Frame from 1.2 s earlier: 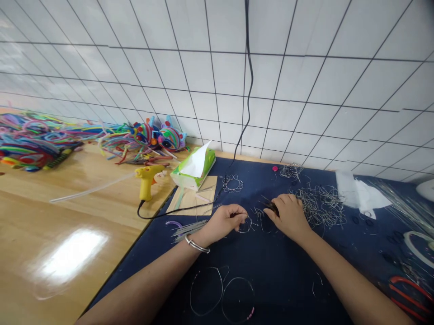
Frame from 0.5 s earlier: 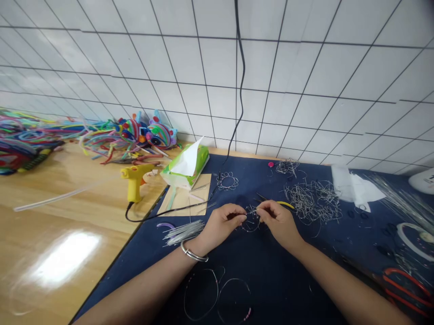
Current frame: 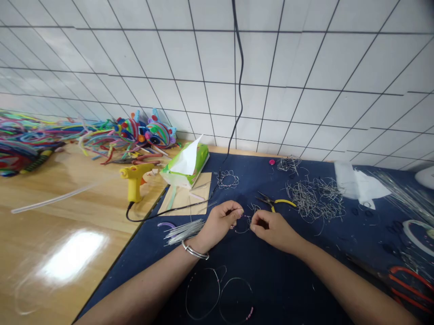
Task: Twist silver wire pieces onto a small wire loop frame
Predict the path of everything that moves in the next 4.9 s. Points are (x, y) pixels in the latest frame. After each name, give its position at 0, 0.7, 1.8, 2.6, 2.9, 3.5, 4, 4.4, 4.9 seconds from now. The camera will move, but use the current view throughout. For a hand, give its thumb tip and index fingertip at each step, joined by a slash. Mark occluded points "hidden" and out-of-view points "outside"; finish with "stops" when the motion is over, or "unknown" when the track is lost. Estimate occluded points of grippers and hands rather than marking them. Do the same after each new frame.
small silver wire loop frame: (243, 223) (244, 229) (247, 231) (246, 219) (248, 221) (247, 224) (246, 222) (245, 218) (248, 212)
left hand: (241, 210)/(242, 214) (244, 212)/(244, 218) (246, 220)/(245, 224) (242, 209)/(241, 214) (244, 213)/(243, 217) (245, 215)/(244, 221) (244, 213)/(241, 219) (241, 211)/(241, 217) (236, 202)/(244, 207)
right hand: (255, 226)/(256, 229) (259, 215)/(255, 218) (260, 217)/(254, 216) (256, 218)/(254, 225) (258, 217)/(259, 228) (255, 221)/(258, 229) (254, 218)/(252, 222) (254, 218)/(252, 221) (258, 213)/(255, 217)

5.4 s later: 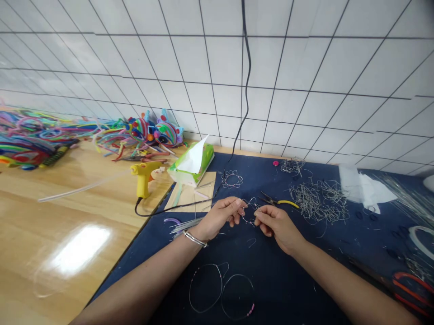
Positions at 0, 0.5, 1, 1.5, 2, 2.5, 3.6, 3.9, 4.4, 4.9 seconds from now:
left hand: (241, 201)/(247, 207) (241, 202)/(247, 208) (244, 207)/(248, 211) (245, 208)/(248, 213) (246, 209)/(248, 214) (246, 209)/(246, 217) (246, 210)/(246, 211) (246, 209)/(245, 213) (246, 213)/(244, 217) (246, 216)/(245, 218)
right hand: (260, 213)/(258, 217) (262, 211)/(260, 214) (264, 210)/(262, 214) (262, 211)/(260, 214) (263, 210)/(261, 215) (259, 224)/(257, 211) (259, 219)/(257, 211) (257, 220)/(255, 214) (261, 219)/(256, 204) (263, 220)/(256, 208)

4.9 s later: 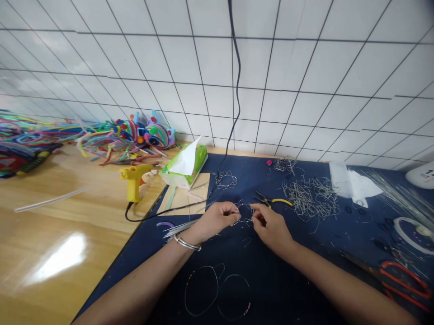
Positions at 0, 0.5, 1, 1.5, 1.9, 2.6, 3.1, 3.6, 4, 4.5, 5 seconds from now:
small silver wire loop frame: (245, 213) (244, 215) (246, 210) (253, 206) (254, 206) (251, 213) (247, 212) (250, 210) (249, 207) (249, 208) (250, 210)
left hand: (240, 216)/(239, 218) (240, 218)/(239, 221) (239, 211)/(241, 203) (243, 213)/(241, 203) (246, 212)/(244, 207) (247, 214)/(246, 212) (242, 209)/(240, 207) (244, 213)/(240, 209) (238, 207)/(240, 207) (241, 212)/(243, 215) (245, 215)/(245, 217)
right hand: (257, 219)/(250, 207) (257, 219)/(251, 211) (254, 217)/(255, 211) (259, 213)/(260, 207) (258, 214)/(260, 209) (252, 224)/(253, 217) (254, 219)/(256, 229) (256, 214)/(254, 223) (255, 214)/(254, 226) (257, 213)/(254, 222) (258, 213)/(260, 213)

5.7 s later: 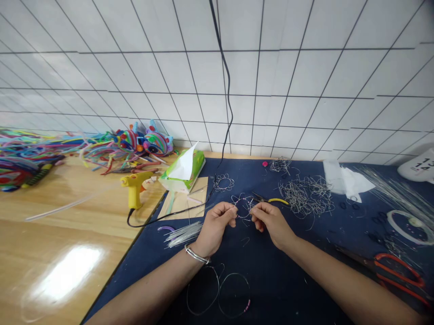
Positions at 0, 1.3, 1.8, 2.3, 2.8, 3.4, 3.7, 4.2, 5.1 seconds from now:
small silver wire loop frame: (243, 207) (246, 216) (244, 216) (245, 214) (246, 212) (248, 229) (250, 228) (249, 229) (239, 210)
left hand: (236, 210)/(237, 213) (241, 215)/(242, 219) (239, 212)/(239, 216) (239, 211)/(240, 214) (239, 214)/(237, 212) (242, 217)/(242, 218) (240, 219)/(242, 219) (245, 221)/(242, 222) (232, 209)/(232, 205)
right hand: (255, 210)/(254, 216) (256, 209)/(256, 215) (254, 212)/(252, 214) (255, 211)/(254, 215) (258, 208)/(257, 213) (249, 220)/(248, 218) (251, 217)/(250, 218) (249, 218)/(248, 218) (251, 214)/(249, 212)

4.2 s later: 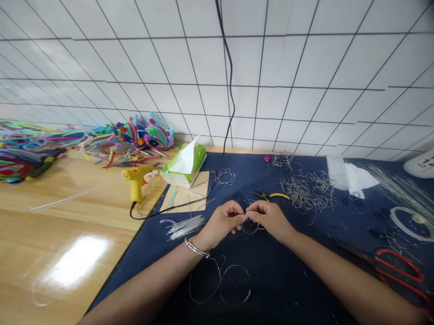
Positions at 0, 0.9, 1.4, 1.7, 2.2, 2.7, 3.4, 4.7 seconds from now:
small silver wire loop frame: (250, 223) (240, 204) (247, 217) (254, 227) (260, 234) (258, 237) (255, 232) (258, 242)
left hand: (247, 216)/(243, 216) (234, 203)/(234, 200) (241, 216)/(240, 215) (249, 226)/(248, 220) (256, 238)/(256, 231) (254, 233)/(257, 237) (249, 221)/(250, 226) (256, 234)/(256, 239)
right hand: (251, 213)/(249, 213) (253, 209)/(250, 207) (264, 218)/(256, 213) (269, 227)/(260, 226) (270, 228)/(269, 233) (267, 230)/(265, 234) (263, 236)/(257, 238) (269, 232)/(266, 237)

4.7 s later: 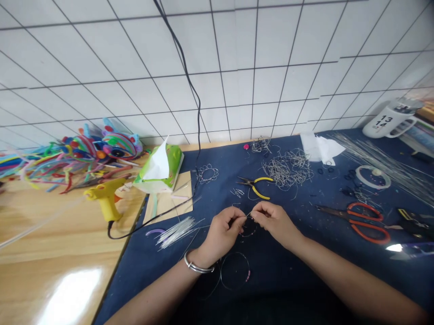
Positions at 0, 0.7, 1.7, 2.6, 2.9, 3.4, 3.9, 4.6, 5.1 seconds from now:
left hand: (244, 218)/(246, 223) (241, 215)/(242, 219) (237, 212)/(238, 216) (240, 218)/(245, 219) (239, 217)/(244, 221) (243, 217)/(243, 222) (240, 214)/(240, 219) (247, 225)/(249, 229) (242, 217)/(242, 221)
right hand: (256, 213)/(255, 218) (255, 218)/(254, 223) (251, 220)/(253, 225) (257, 221)/(257, 227) (255, 223)/(255, 228) (256, 218)/(255, 223) (255, 219)/(255, 223) (257, 218)/(259, 224) (258, 214)/(259, 219)

